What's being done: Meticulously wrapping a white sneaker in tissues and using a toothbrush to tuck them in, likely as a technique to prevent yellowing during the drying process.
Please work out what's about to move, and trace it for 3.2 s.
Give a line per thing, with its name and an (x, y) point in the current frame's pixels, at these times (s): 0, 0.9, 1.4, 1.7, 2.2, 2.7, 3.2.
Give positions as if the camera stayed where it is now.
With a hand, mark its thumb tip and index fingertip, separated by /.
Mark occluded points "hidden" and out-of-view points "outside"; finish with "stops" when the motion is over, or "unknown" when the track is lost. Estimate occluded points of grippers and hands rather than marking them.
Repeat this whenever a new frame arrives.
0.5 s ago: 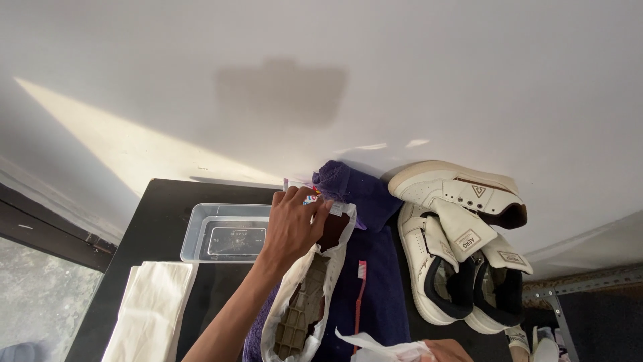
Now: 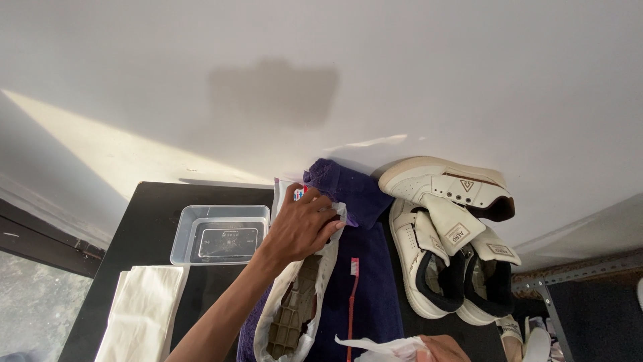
white tissue sheet: (389, 351) (364, 299) (331, 236) (323, 229) stops
left hand: (343, 222)/(333, 221) (332, 286)/(328, 290) (297, 205)/(300, 204) (295, 199)/(300, 192) (298, 191)/(299, 186) (300, 194)/(299, 190) (298, 194)/(297, 197)
right hand: (419, 352)/(408, 348) (414, 274)/(414, 268) (376, 233)/(382, 225) (370, 216)/(371, 214) (361, 211)/(362, 210) (360, 215)/(359, 213) (352, 220)/(357, 214)

